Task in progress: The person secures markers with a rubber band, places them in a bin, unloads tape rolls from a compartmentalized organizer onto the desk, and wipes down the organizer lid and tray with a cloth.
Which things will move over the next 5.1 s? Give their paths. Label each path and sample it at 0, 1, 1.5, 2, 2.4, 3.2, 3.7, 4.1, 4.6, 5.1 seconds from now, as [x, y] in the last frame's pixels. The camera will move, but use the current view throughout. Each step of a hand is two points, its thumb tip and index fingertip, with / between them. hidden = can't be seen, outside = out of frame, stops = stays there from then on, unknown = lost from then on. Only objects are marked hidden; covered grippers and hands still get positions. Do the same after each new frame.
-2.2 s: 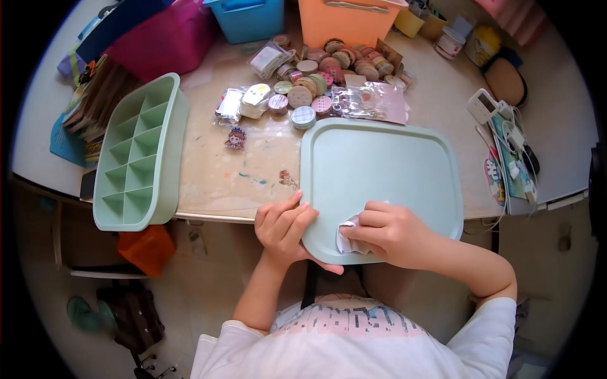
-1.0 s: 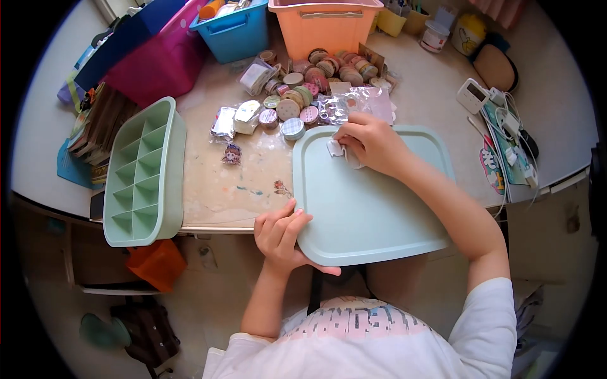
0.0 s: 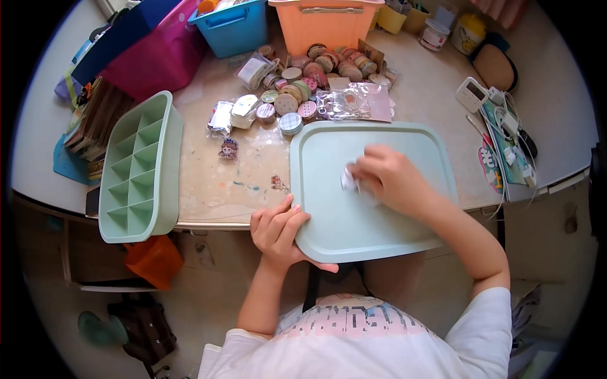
white wiping cloth: [355, 181] [376, 232] [360, 144] [389, 231] [365, 144] [375, 175] [400, 230] [383, 157] [411, 232] [390, 144]
left hand: [344, 263]/[302, 215] [341, 246]/[305, 216] [342, 257]/[303, 216] [335, 234]/[305, 214] [341, 260]/[304, 218] [350, 248]/[345, 193] [352, 247]/[344, 192] stops
right hand: [362, 175]/[358, 172] [385, 238]/[377, 232] [366, 140]/[360, 136] [396, 243]/[386, 236] [373, 140]/[363, 134] [383, 177]/[379, 170] [407, 246]/[396, 236] [391, 158]/[385, 151] [417, 241]/[411, 235] [396, 143]/[393, 138]

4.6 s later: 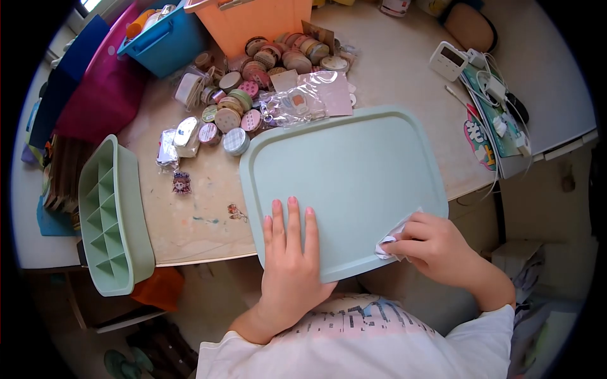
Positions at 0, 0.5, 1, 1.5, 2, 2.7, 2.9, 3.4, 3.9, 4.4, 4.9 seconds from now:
white wiping cloth: [391, 243] [354, 141] [393, 222] [382, 198] [353, 151] [310, 153] [316, 207] [363, 167] [407, 236] [370, 144] [393, 192]
left hand: [328, 262]/[306, 211] [329, 262]/[308, 212] [333, 261]/[308, 210] [332, 263]/[309, 212] [334, 262]/[310, 214] [333, 262]/[310, 217] [338, 260]/[309, 211] [336, 263]/[321, 214] unknown
right hand: [398, 251]/[391, 247] [362, 138]/[356, 134] [403, 223]/[394, 221] [395, 198]/[384, 196] [361, 149]/[348, 143] [317, 154]/[309, 149] [330, 224]/[323, 219] [376, 158]/[364, 155] [420, 236]/[408, 235] [379, 138]/[372, 135] [405, 185]/[393, 184]

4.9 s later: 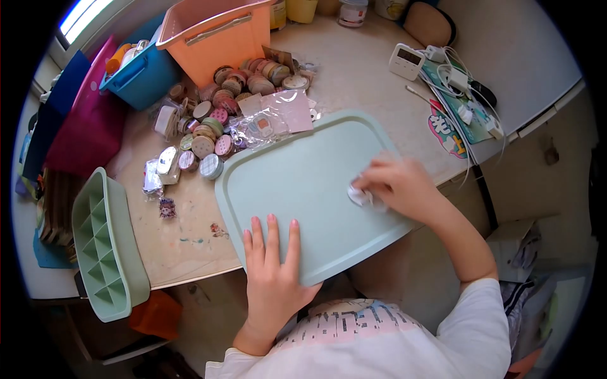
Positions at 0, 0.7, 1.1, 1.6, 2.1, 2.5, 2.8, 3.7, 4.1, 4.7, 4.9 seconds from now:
white wiping cloth: [361, 194] [394, 226] [337, 142] [393, 213] [375, 180] [383, 188] [353, 139] [364, 143] [393, 189] [400, 216] [402, 226]
right hand: [373, 186]/[360, 186] [404, 220]/[392, 220] [345, 136]/[338, 134] [402, 208]/[389, 207] [384, 176]/[379, 172] [391, 188]/[387, 185] [362, 135]/[355, 132] [368, 142]/[368, 140] [395, 190]/[393, 185] [386, 165]/[387, 162] [410, 221]/[409, 221]

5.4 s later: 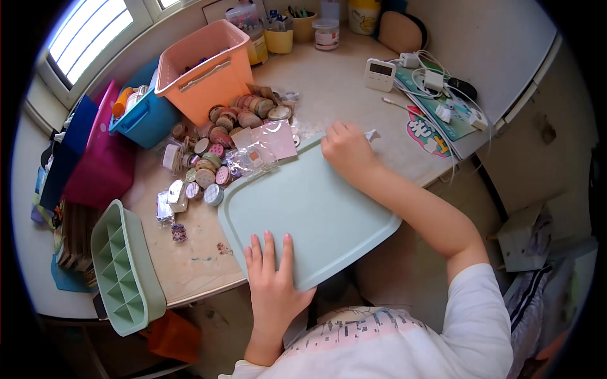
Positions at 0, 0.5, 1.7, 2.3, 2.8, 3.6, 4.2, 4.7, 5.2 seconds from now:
pale green plastic lid: [307, 209] [308, 207] [303, 216] [247, 126] [230, 196] [121, 271] [127, 272] stops
white wiping cloth: [368, 136] [389, 240] [404, 200] [362, 243] [348, 275] [159, 320] [410, 175] [382, 166] [310, 171]
green compartment organizer tray: [124, 269] [124, 269] [124, 269] [124, 269] [124, 269] [88, 346] [281, 250] [310, 243] [307, 233]
left hand: [307, 276]/[287, 237] [309, 275]/[287, 237] [263, 286]/[267, 285] [199, 238]/[193, 220] [135, 348]/[144, 334] outside [192, 326]/[196, 289] [216, 269]/[207, 247] [212, 230]/[212, 198]
right hand: [336, 149]/[336, 148] [396, 231]/[394, 227] [409, 188]/[395, 182] [353, 210]/[343, 179] [328, 249]/[314, 221] [127, 298]/[141, 303] [431, 157]/[401, 147] [380, 148]/[377, 136] [276, 142]/[268, 131]

